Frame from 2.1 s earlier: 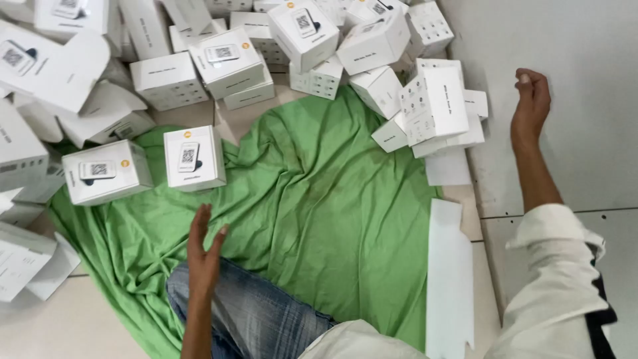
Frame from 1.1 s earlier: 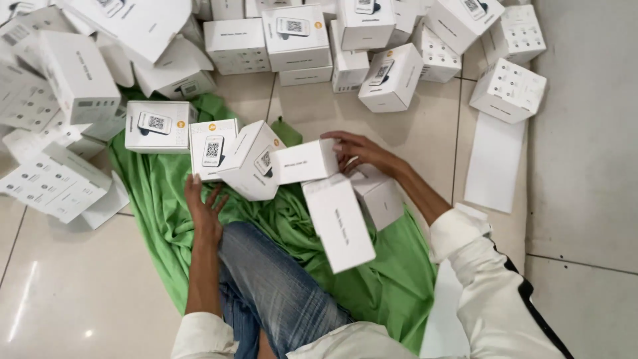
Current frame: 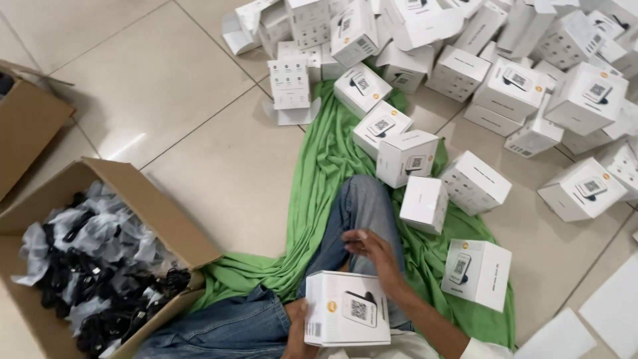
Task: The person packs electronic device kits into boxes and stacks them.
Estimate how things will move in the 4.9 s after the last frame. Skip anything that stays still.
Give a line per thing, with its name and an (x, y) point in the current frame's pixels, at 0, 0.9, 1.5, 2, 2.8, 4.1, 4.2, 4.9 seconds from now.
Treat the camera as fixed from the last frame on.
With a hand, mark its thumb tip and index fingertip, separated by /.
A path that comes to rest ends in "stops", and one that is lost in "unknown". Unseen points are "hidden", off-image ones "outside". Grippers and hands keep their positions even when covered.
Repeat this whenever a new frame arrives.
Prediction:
white product box: hidden (262, 247) (253, 233) (254, 244) (255, 228) (240, 225) stops
white cardboard insert: hidden hidden hidden (258, 241) (259, 229) (299, 192) stops
right hand: (363, 237)/(347, 241) (282, 230)/(285, 202) (290, 233)/(284, 227) (283, 262)/(267, 235) (280, 230)/(257, 206) (233, 244)/(209, 216) (189, 271)/(164, 252) (150, 288)/(138, 285)

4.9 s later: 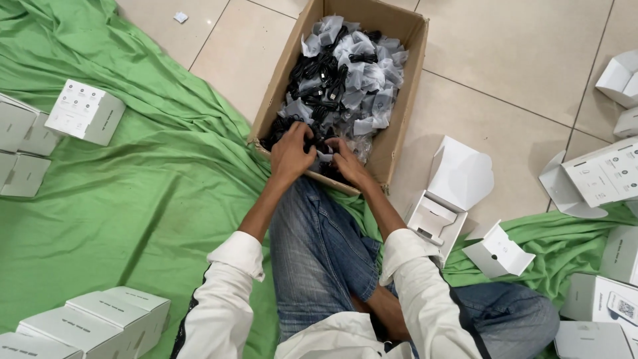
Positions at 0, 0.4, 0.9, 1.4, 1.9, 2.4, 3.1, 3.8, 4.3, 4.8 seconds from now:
white product box: (444, 207) (444, 207) (444, 207) (444, 207) (444, 207) (444, 207) (444, 207) (444, 207) (444, 207) (434, 221)
coiled black cable: hidden hidden hidden (317, 150) (341, 192) (391, 260) (400, 266) (404, 269) (437, 203) (432, 199)
plastic-wrapped power adapter: hidden hidden hidden (334, 157) (377, 196) (420, 257) (435, 265) (433, 257) (431, 229) (434, 225)
left hand: (315, 151)/(310, 140) (314, 142)/(304, 132) (314, 149)/(310, 130) (330, 166)/(322, 151) (354, 199)/(354, 184) (398, 261)/(402, 255) (415, 275)/(412, 270) (418, 266)/(416, 265) (432, 207)/(446, 193) (423, 236)/(440, 200)
right hand: (334, 157)/(328, 143) (325, 169)/(328, 151) (331, 162)/(337, 145) (346, 154)/(351, 131) (363, 207)/(380, 172) (442, 257)/(430, 236) (482, 262)/(496, 250) (426, 272)/(449, 246) (429, 242)/(436, 224) (427, 233)/(438, 218)

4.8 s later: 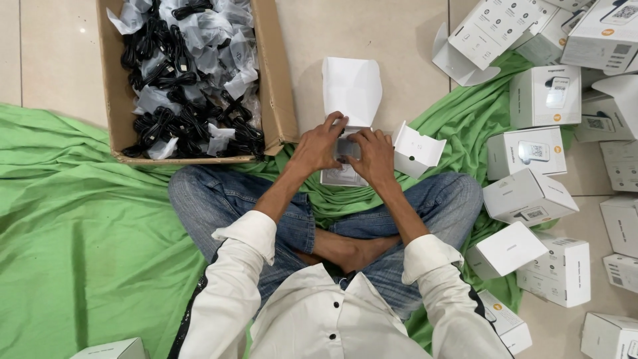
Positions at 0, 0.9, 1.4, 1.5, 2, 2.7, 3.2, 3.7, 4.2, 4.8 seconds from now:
coiled black cable: (337, 123) (337, 126) (307, 142) (301, 143) (370, 154) (360, 148) (357, 146) (356, 147) (354, 156) (355, 161)
plastic-wrapped power adapter: (347, 149) (347, 156) (349, 165) (349, 165) (348, 155) stops
left hand: (342, 163)/(345, 121) (335, 161)/(346, 120) (317, 152)/(322, 133) (310, 149)/(315, 131) (342, 166)/(351, 129) (340, 162)/(348, 123) (340, 162)/(348, 124) (342, 163)/(347, 126) (342, 158)/(341, 145) (339, 162)/(346, 136)
right hand: (347, 158)/(351, 139) (360, 170)/(357, 152) (365, 181)/(365, 170) (364, 181)/(364, 167) (377, 156)/(373, 148) (366, 149)/(362, 142) (364, 136)/(366, 139) (364, 145)/(367, 144) (363, 156)/(363, 150) (355, 168)/(355, 158)

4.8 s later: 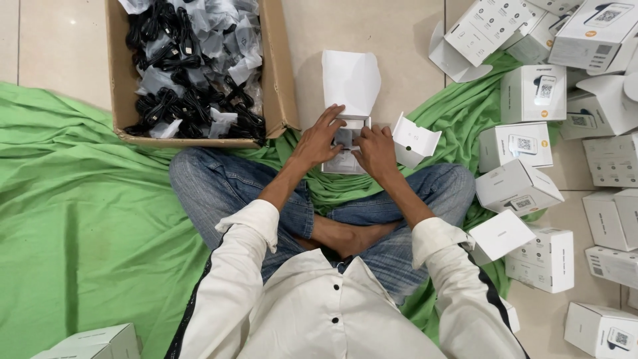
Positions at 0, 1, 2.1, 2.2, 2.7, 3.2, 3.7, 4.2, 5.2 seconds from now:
white cardboard insert: (415, 140) (415, 140) (415, 140) (415, 140) (415, 140) (410, 142) (383, 128) (377, 114) (409, 112)
coiled black cable: (353, 148) (352, 140) (348, 142) (349, 142) (352, 137) (356, 131) stops
left hand: (338, 148)/(344, 122) (339, 143)/(337, 129) (339, 142)/(338, 129) (338, 142)/(338, 130) (338, 146)/(341, 127) (341, 142)/(352, 105) (342, 144)/(344, 94) (330, 146)/(332, 105) (337, 142)/(332, 129)
right hand: (353, 154)/(353, 144) (349, 145)/(352, 138) (352, 144)/(354, 142) (352, 147)/(353, 143) (352, 144)/(352, 136) (412, 159)/(438, 121) (403, 154)/(421, 109) (390, 139)/(404, 99) (414, 143)/(435, 117)

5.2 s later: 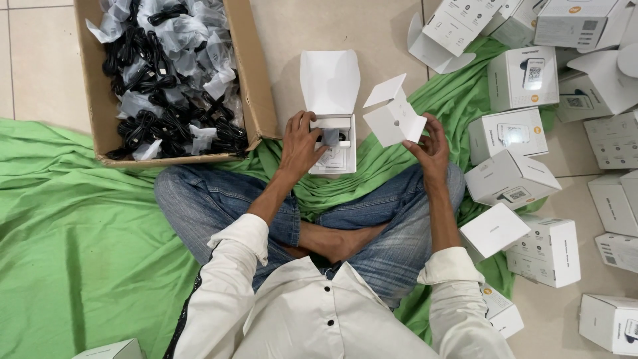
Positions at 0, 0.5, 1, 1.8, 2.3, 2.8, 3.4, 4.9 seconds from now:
white product box: (332, 133) (330, 146) (330, 146) (335, 131) (349, 124) (352, 130) (341, 143) (337, 112)
white cardboard insert: (394, 113) (330, 120) (332, 125) (340, 137) (340, 137) hidden hidden hidden
left hand: (325, 148)/(320, 136) (307, 145)/(298, 86) (315, 146)/(307, 97) (331, 118)/(305, 91) (332, 120)/(325, 89) (325, 129)/(323, 91) (335, 133)/(321, 113) (326, 114)/(310, 89)
right hand: (402, 144)/(422, 115) (358, 145)/(362, 100) (354, 146)/(355, 102) (347, 117)/(365, 90) (368, 121)/(378, 91) (367, 129)/(373, 100) (356, 135)/(375, 101) (357, 115)/(368, 96)

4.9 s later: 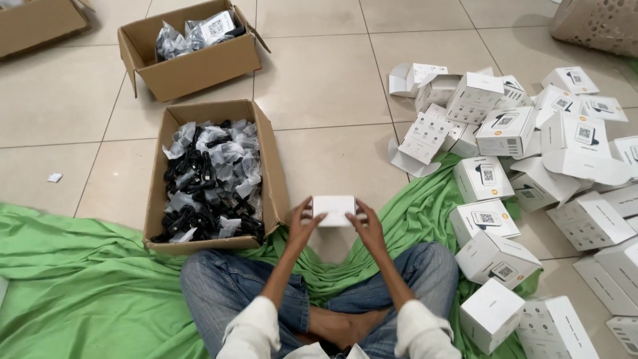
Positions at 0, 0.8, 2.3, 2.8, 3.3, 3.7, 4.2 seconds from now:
white product box: (333, 211) (287, 263) hidden hidden hidden hidden hidden
white product box: (491, 315) (491, 315) (491, 315) (491, 315) (491, 315) (493, 337) (368, 252)
left hand: (324, 215)/(311, 198) (285, 297)/(268, 272) unknown
right hand: (348, 215)/(356, 202) (325, 268)/(324, 249) outside unknown

